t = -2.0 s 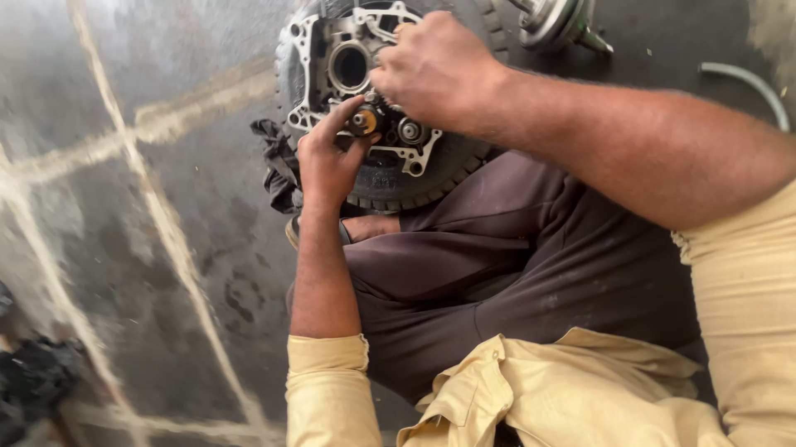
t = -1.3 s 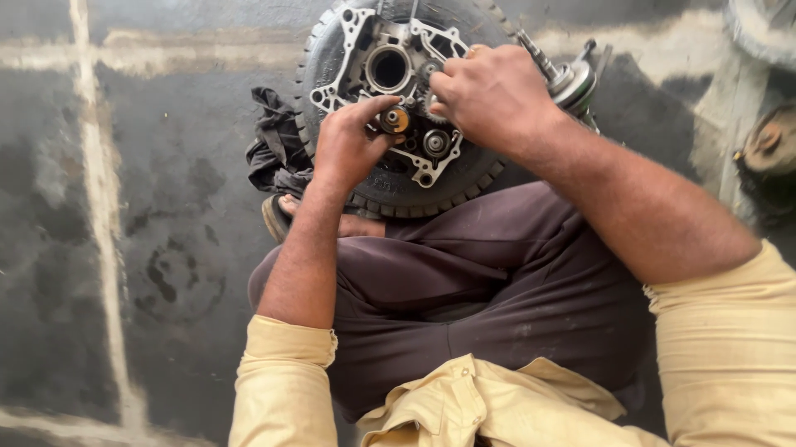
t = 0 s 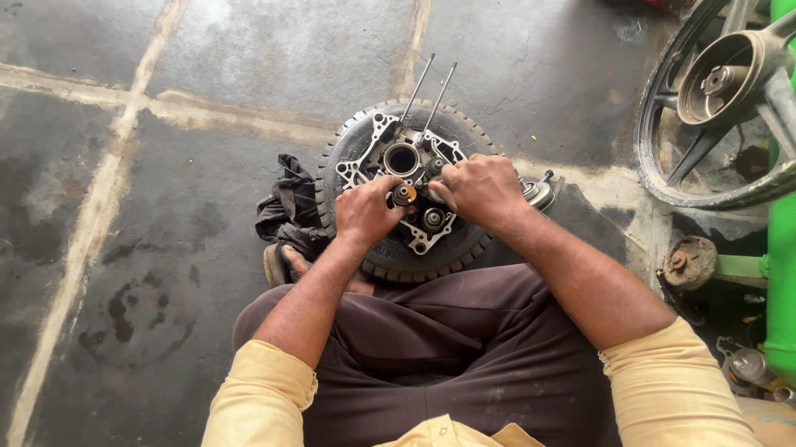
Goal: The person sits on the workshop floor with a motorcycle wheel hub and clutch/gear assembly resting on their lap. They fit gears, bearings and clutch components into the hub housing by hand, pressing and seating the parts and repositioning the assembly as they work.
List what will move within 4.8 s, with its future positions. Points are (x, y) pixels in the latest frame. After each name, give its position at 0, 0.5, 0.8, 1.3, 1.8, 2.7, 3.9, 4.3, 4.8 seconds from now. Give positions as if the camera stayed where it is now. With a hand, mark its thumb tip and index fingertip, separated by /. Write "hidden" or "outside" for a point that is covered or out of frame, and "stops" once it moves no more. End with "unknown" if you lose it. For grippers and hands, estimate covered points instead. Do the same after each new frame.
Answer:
gear shift drum with orange tab: (404, 195) (406, 194) (404, 193) (394, 189) (391, 186) (408, 193) (422, 186) stops
toothed steel gear: (437, 191) (443, 190) (439, 189) hidden hidden (445, 189) (457, 182) stops
left hand: (411, 209)/(396, 185) (412, 213)/(402, 177) (407, 208)/(398, 183) (405, 207)/(393, 176) (402, 201)/(393, 175) (406, 220)/(402, 170) (413, 217)/(410, 174) stops
right hand: (429, 186)/(459, 190) (437, 189)/(459, 179) (429, 181)/(458, 186) (416, 182)/(454, 184) (418, 173)/(445, 181) (437, 187)/(462, 178) (447, 185)/(478, 171) stops

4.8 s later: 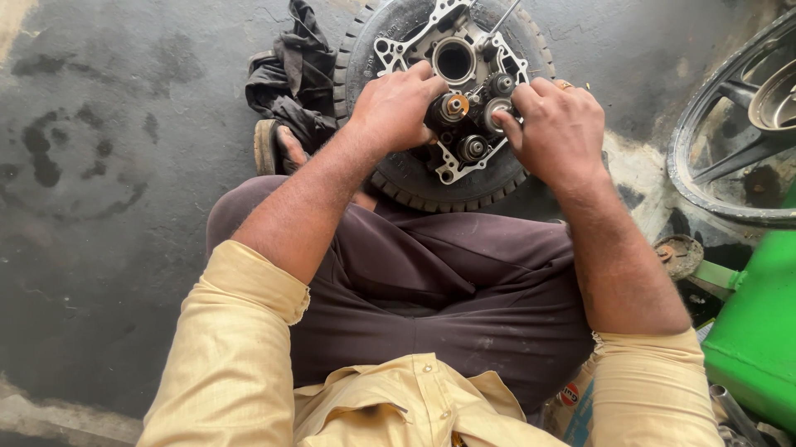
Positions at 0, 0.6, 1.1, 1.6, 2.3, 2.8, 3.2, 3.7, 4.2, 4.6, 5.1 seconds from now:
right hand: (490, 114)/(527, 118) (499, 117)/(526, 112) (495, 97)/(531, 125) (497, 114)/(530, 118) (497, 102)/(527, 124) (494, 106)/(527, 122) (496, 106)/(527, 122) (494, 108)/(524, 117) (500, 109)/(531, 118) (504, 120)/(524, 114) (507, 120)/(528, 117)

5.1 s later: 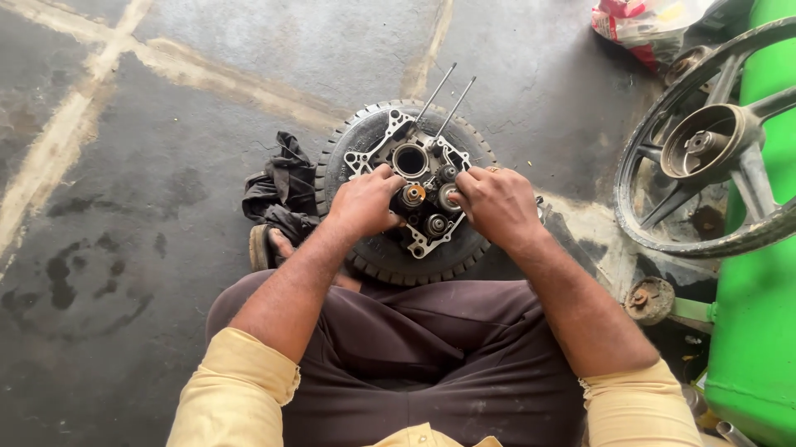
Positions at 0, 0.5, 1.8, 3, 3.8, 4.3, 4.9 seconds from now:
gear shift drum with orange tab: (413, 194) (410, 194) (407, 196) (403, 201) stops
toothed steel gear: (450, 197) (449, 197) (445, 198) (443, 202) (437, 203) stops
left hand: (398, 226)/(402, 183) (398, 226)/(400, 183) (395, 227)/(396, 183) (407, 219)/(392, 191) stops
right hand: (449, 196)/(466, 191) (453, 198)/(457, 189) (438, 195)/(467, 197) (435, 205)/(453, 186) (431, 200)/(456, 201) stops

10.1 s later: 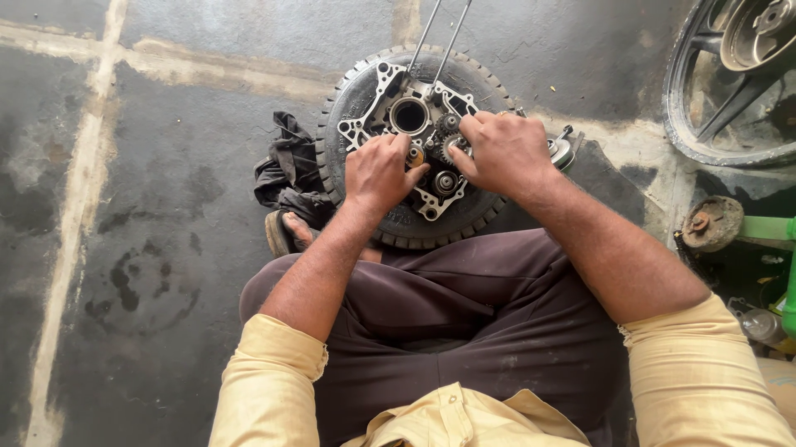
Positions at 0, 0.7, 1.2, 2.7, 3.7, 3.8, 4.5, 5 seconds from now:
left hand: (426, 167)/(400, 153) (427, 163)/(399, 156) (426, 164)/(400, 150) (422, 167)/(402, 149) (436, 155)/(426, 134) (432, 146)/(423, 134) (432, 143)/(424, 141) (436, 158)/(415, 129)

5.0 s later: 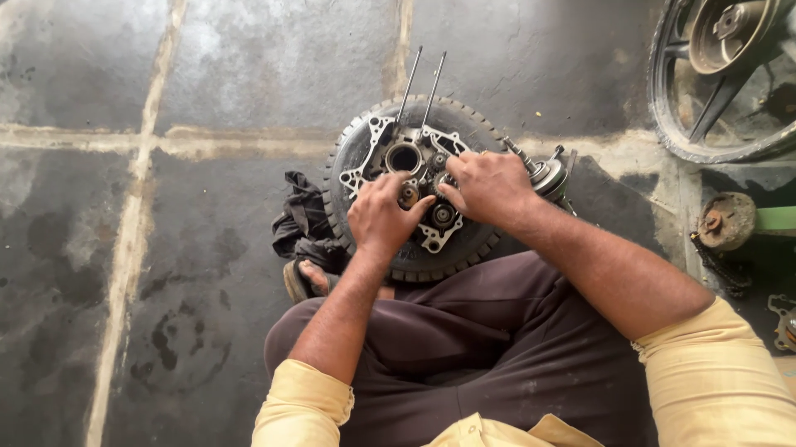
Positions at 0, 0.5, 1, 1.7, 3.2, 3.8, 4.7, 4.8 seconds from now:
left hand: (431, 198)/(407, 175) (422, 206)/(393, 207) stops
right hand: (440, 188)/(463, 175) (434, 193)/(461, 186) (430, 190)/(463, 191) (441, 197)/(452, 184) stops

